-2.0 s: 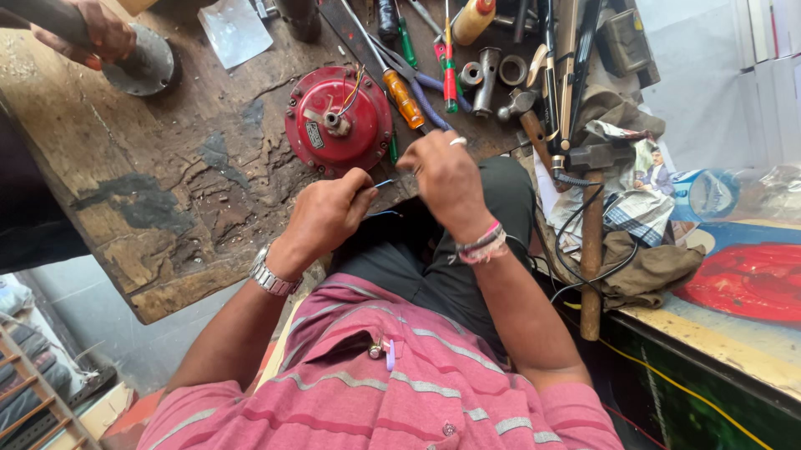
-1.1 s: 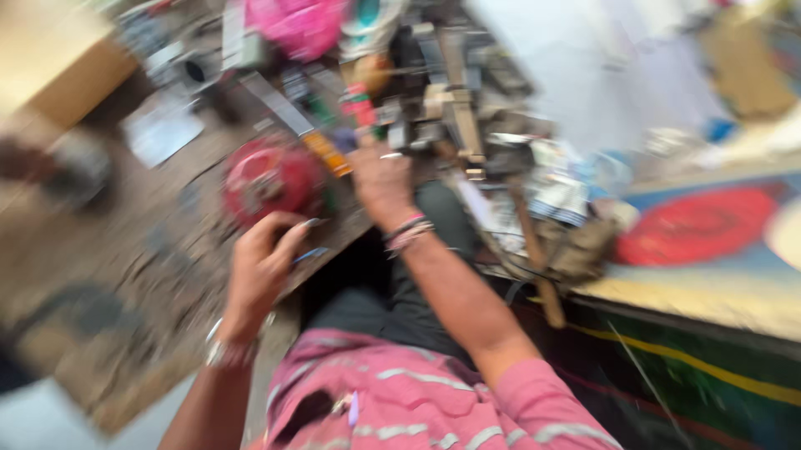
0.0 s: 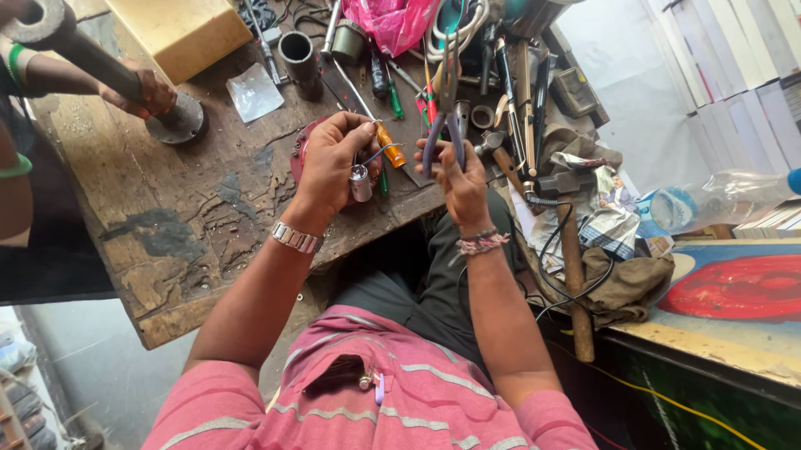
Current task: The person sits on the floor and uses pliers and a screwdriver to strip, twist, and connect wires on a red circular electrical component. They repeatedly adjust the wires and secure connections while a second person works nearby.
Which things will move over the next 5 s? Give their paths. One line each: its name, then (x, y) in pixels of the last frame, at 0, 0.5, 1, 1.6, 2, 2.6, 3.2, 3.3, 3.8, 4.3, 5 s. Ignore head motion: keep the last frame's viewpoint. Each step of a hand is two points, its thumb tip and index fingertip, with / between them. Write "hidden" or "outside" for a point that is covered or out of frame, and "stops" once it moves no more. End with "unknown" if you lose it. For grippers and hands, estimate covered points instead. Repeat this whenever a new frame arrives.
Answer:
blue-handled long-nose pliers: (446, 115) (415, 145) (415, 143) (415, 143) (417, 143) (419, 148) (414, 150) (417, 148) (423, 149) (416, 151) (415, 155)
left hand: (370, 124)/(373, 129) (392, 116)/(394, 112) (395, 124)/(397, 116) (400, 133)/(402, 125) (401, 137)/(405, 129) (408, 142)/(407, 137) (400, 142)/(403, 144) (403, 140)/(409, 146) (406, 139)/(410, 148) (406, 144)/(405, 148) (396, 146)/(399, 157)
right hand: (453, 154)/(440, 149) (417, 178)/(396, 163) (410, 179)/(396, 170) (411, 179)/(399, 168) (415, 173)/(421, 162) (411, 171)/(416, 170) (406, 178)/(411, 181) (420, 174)/(417, 184) (447, 170)/(434, 195) (414, 182)/(397, 177) (443, 175)/(427, 202)

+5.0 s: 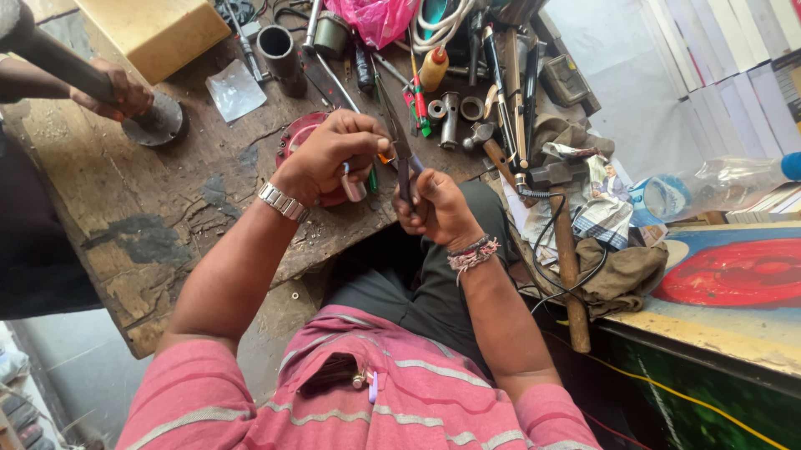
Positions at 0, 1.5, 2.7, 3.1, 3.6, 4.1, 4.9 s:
blue-handled long-nose pliers: (403, 153) (414, 140) (410, 141) (406, 143) (396, 151) (400, 153) (406, 128)
silver capacitor with blue wires: (354, 188) (352, 168) hidden hidden (359, 192) (355, 192) (376, 180)
left hand: (385, 144)/(388, 154) (367, 104)/(368, 85) (388, 138)/(385, 103) (399, 135)/(395, 127) (387, 138)/(389, 144) (389, 142)/(390, 150) (374, 126)/(370, 91)
right hand: (434, 171)/(418, 199) (415, 167)/(398, 160) (414, 170)/(400, 176) (400, 173)/(405, 176) (399, 178)/(386, 190) (402, 177)/(395, 194) (399, 155)/(413, 134)

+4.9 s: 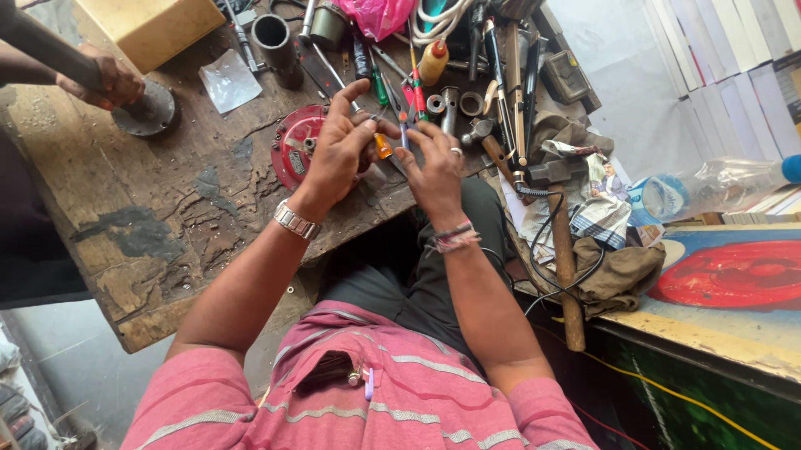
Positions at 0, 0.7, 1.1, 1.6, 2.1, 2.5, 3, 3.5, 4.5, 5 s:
silver capacitor with blue wires: (373, 175) (384, 166) (389, 167) (390, 152) (383, 149) (346, 143) (333, 136) stops
left hand: (371, 121)/(368, 84) (372, 119)/(356, 77) (312, 87)/(300, 51) (332, 151)/(295, 108) (309, 156)/(308, 110) (311, 156)/(308, 119) (312, 157)/(308, 118) (316, 158)/(302, 118) (321, 178)/(317, 168) (341, 177)/(348, 153)
right hand: (396, 150)/(411, 129) (378, 178)/(388, 157) (381, 177)/(392, 152) (397, 165)/(409, 143) (391, 165)/(402, 144) (354, 154)/(366, 139) (338, 153)/(352, 145) (338, 155)/(345, 142) (361, 176)/(361, 166) (351, 181)/(354, 174)

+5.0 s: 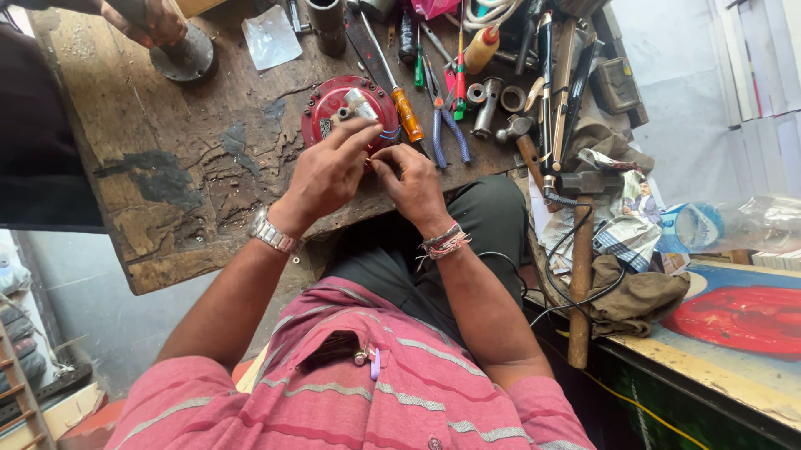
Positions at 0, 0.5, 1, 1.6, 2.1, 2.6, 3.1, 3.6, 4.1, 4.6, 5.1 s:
left hand: (364, 156)/(376, 132) (348, 160)/(356, 151) (329, 150)/(332, 140) (341, 135)/(343, 124) (356, 132)/(356, 125) (381, 133)/(380, 127) (386, 140)/(385, 135) (389, 137)/(390, 134) (387, 139)/(392, 134) (388, 146)/(387, 135) (383, 149)/(386, 139)
right hand: (373, 162)/(377, 155) (361, 161)/(364, 155) (364, 143)/(369, 138) (390, 129)/(393, 122) (386, 155)/(387, 147) (396, 142)/(394, 130) (396, 137)/(400, 128) (401, 132)/(397, 132) (401, 131)/(401, 124) (398, 127)/(395, 122) (390, 126)/(393, 120)

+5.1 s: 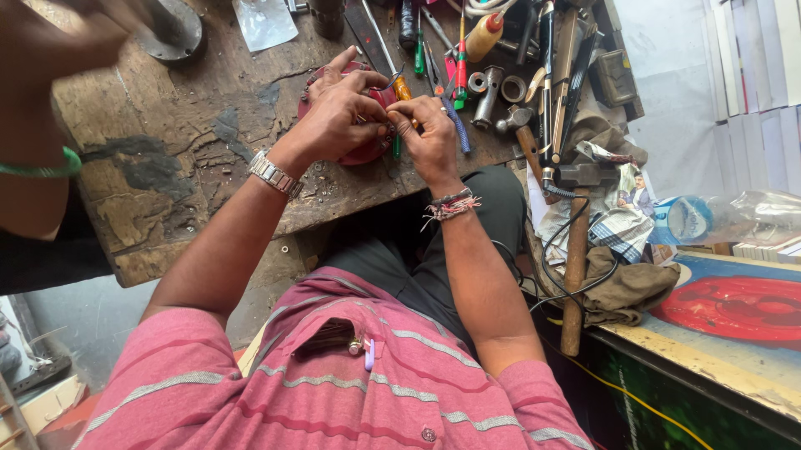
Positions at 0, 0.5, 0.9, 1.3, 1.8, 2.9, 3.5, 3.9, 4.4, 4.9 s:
right hand: (389, 115)/(392, 108) (385, 125)/(390, 117) (391, 122)/(395, 119) (393, 125)/(391, 109) (404, 124)/(405, 111) (396, 125)/(390, 132) (397, 119)/(394, 124) (391, 136)/(397, 121) (397, 134)/(401, 120) (402, 128)/(412, 120)

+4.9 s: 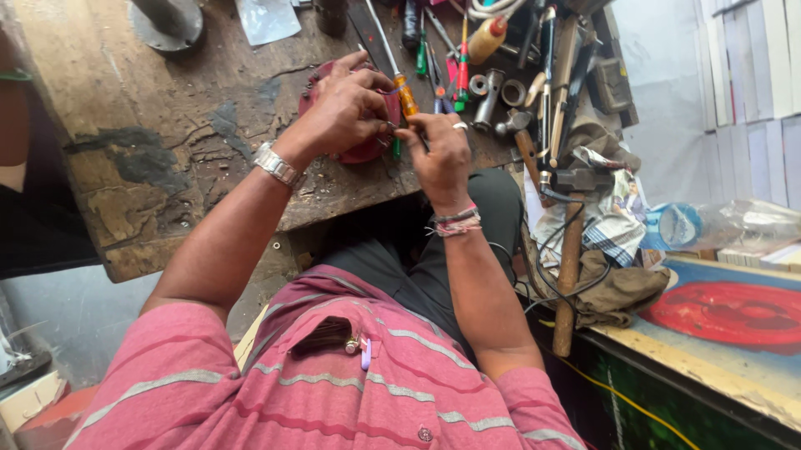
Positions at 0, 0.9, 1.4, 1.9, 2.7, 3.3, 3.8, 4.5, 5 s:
left hand: (386, 132)/(384, 123) (350, 132)/(353, 121) (344, 131)/(347, 122) (344, 133)/(348, 123) (345, 133)/(348, 122) (383, 132)/(385, 119) (391, 129)/(388, 121) (386, 130)/(384, 120) (391, 117)/(389, 111)
right hand: (402, 128)/(411, 120) (366, 132)/(369, 124) (368, 133)/(367, 118) (359, 126)/(362, 123) (361, 131)/(365, 126) (390, 130)/(390, 121) (426, 118)/(426, 121) (424, 136)/(445, 118) (456, 110)/(441, 116)

